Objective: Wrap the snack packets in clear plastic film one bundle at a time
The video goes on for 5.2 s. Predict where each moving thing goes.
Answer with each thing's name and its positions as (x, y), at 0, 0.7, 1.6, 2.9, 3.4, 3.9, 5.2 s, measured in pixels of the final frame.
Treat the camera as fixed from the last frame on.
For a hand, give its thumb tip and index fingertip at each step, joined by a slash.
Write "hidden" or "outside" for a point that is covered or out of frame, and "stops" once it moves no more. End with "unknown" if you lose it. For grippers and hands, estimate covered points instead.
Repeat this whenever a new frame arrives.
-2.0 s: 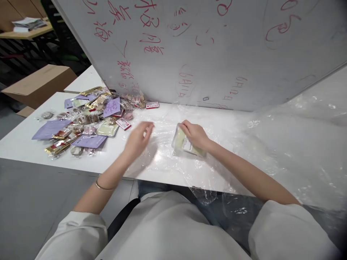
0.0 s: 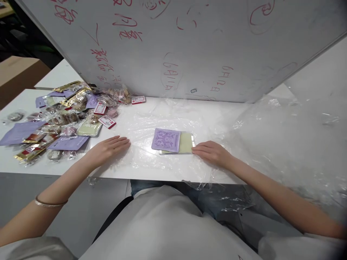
green and silver snack packet: (181, 143) (179, 134) (177, 133) (176, 132) (175, 131) (179, 133) hidden
purple snack packet: (166, 140) (167, 131) (165, 129) (158, 133) (159, 134) (165, 132) (163, 128)
clear plastic film sheet: (163, 152) (160, 136) (157, 131) (158, 133) (161, 133) (164, 133) (170, 129)
left hand: (121, 149)/(133, 146) (128, 153)/(136, 140) (121, 141)/(121, 132) (127, 130)/(128, 125) (145, 138)/(154, 134) (143, 130)/(142, 131) (177, 134)/(180, 119)
right hand: (199, 152)/(191, 154) (196, 149)/(191, 135) (198, 126)/(202, 131) (193, 126)/(192, 126) (192, 139)/(182, 130) (183, 124)/(186, 121) (173, 132)/(167, 122)

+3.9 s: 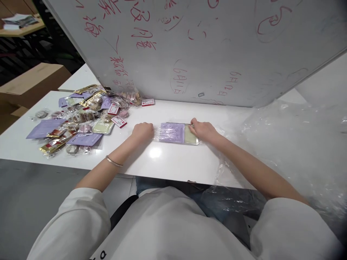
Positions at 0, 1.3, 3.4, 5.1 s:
clear plastic film sheet: hidden hidden (262, 149) (180, 135)
left hand: (151, 130)/(151, 131) (184, 135)/(187, 120) (174, 124)/(176, 116) (161, 121)/(162, 123)
right hand: (190, 126)/(193, 123) (180, 133)/(174, 124) (280, 97)/(278, 116) (187, 117)/(176, 126)

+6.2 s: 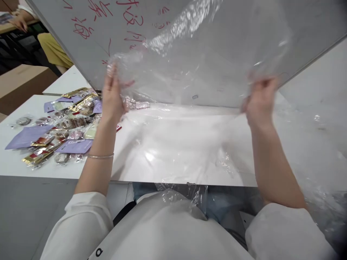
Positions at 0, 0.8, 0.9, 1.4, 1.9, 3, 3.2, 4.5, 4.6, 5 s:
green and silver snack packet: (93, 131) (93, 131) (93, 131) (96, 129) (97, 117) (175, 146) (176, 145) (189, 146) (189, 146) (179, 151)
purple snack packet: (74, 147) (74, 147) (74, 147) (74, 147) (74, 147) (81, 141) (83, 141) (175, 144) stops
clear plastic film sheet: (187, 79) (171, 148) (171, 147) (175, 146) (175, 146) (175, 146) (175, 146) (175, 146) (175, 146) (177, 136)
small red and white snack box: (118, 128) (118, 128) (118, 128) (118, 128) (118, 121) (118, 128) stops
left hand: (115, 78)/(115, 68) (164, 148)/(164, 132) (161, 146)/(160, 130) (105, 135)/(99, 127) (97, 124)/(97, 125) (95, 145)/(92, 145) (90, 147)/(84, 144) (147, 162)/(162, 157) (151, 163)/(167, 161) (163, 142)/(159, 153)
right hand: (238, 91)/(232, 94) (172, 133)/(172, 125) (175, 129)/(175, 121) (179, 120)/(177, 112) (178, 121)/(175, 110) (175, 138)/(173, 134) (177, 137)/(175, 134) (204, 167)/(194, 165) (200, 172)/(191, 174) (197, 137)/(196, 148)

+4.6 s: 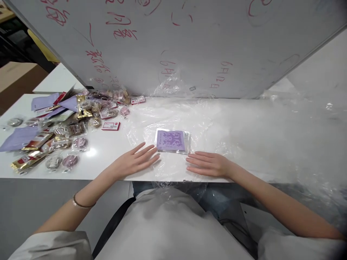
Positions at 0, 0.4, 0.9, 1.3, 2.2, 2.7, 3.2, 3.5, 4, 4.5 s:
green and silver snack packet: (186, 143) (175, 148) (174, 149) (175, 143) (179, 138) (176, 136) (175, 138) (177, 132) (176, 134) (172, 133)
purple snack packet: (171, 141) (172, 140) (172, 140) (174, 140) (177, 147) (173, 136) (171, 136) (171, 135) (171, 133) (171, 131)
clear plastic film sheet: (173, 141) (174, 132) (173, 131) (174, 128) (176, 131) (171, 134) (173, 132) (173, 131) (174, 133) (171, 131)
left hand: (145, 161)/(161, 159) (157, 139)/(154, 151) (165, 153)/(172, 138) (155, 146)/(164, 142) (145, 143)/(154, 137) (136, 132)/(134, 137) (142, 146)/(149, 139) (138, 131)/(140, 134) (146, 145)/(152, 137) (140, 130)/(139, 120)
right hand: (197, 169)/(186, 172) (194, 133)/(192, 144) (183, 152)/(177, 135) (191, 144)/(182, 140) (204, 146)/(192, 137) (201, 131)/(201, 134) (201, 142)/(190, 136) (206, 130)/(201, 128) (202, 140)/(192, 133) (201, 127)/(199, 120)

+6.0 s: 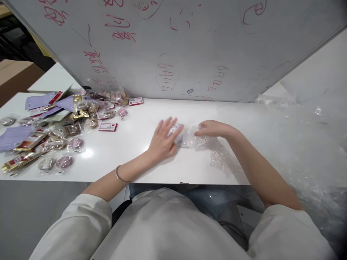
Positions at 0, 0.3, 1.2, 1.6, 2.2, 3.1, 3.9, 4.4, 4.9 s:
green and silver snack packet: (178, 135) (175, 134) (176, 135) (172, 134) (174, 134) outside hidden hidden hidden
clear plastic film sheet: (185, 135) (179, 134) (179, 133) (172, 134) (174, 134) outside hidden hidden hidden
small clear plastic film sheet: hidden hidden hidden hidden hidden (244, 153) (212, 115) (159, 145) (163, 141)
left hand: (173, 139)/(178, 125) (160, 126)/(156, 127) (180, 141)/(178, 139) (168, 133)/(172, 128) (167, 129)/(171, 123) (161, 115)/(166, 121) (165, 117)/(171, 121) (149, 112)/(156, 112) (147, 114)/(149, 114)
right hand: (195, 135)/(203, 134) (197, 137)/(201, 134) (187, 125)/(183, 130) (172, 143)/(166, 136) (180, 150)/(170, 143) outside (205, 107)/(197, 104) (187, 148)/(174, 153) unknown

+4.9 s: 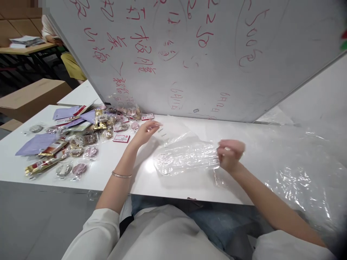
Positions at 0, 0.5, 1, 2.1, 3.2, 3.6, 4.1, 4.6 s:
small clear plastic film sheet: (173, 153) (177, 150) (169, 146) (169, 146) (170, 136) stops
small red and white snack box: (121, 138) (121, 138) (125, 141) (170, 157) (170, 156) (175, 150) (175, 149) (174, 146)
left hand: (160, 128)/(161, 128) (144, 127)/(146, 119) (125, 145)/(123, 140) (164, 155)/(171, 149) (151, 151)/(156, 151) (169, 157)/(174, 151) (171, 148)/(172, 149) (171, 152)/(175, 146)

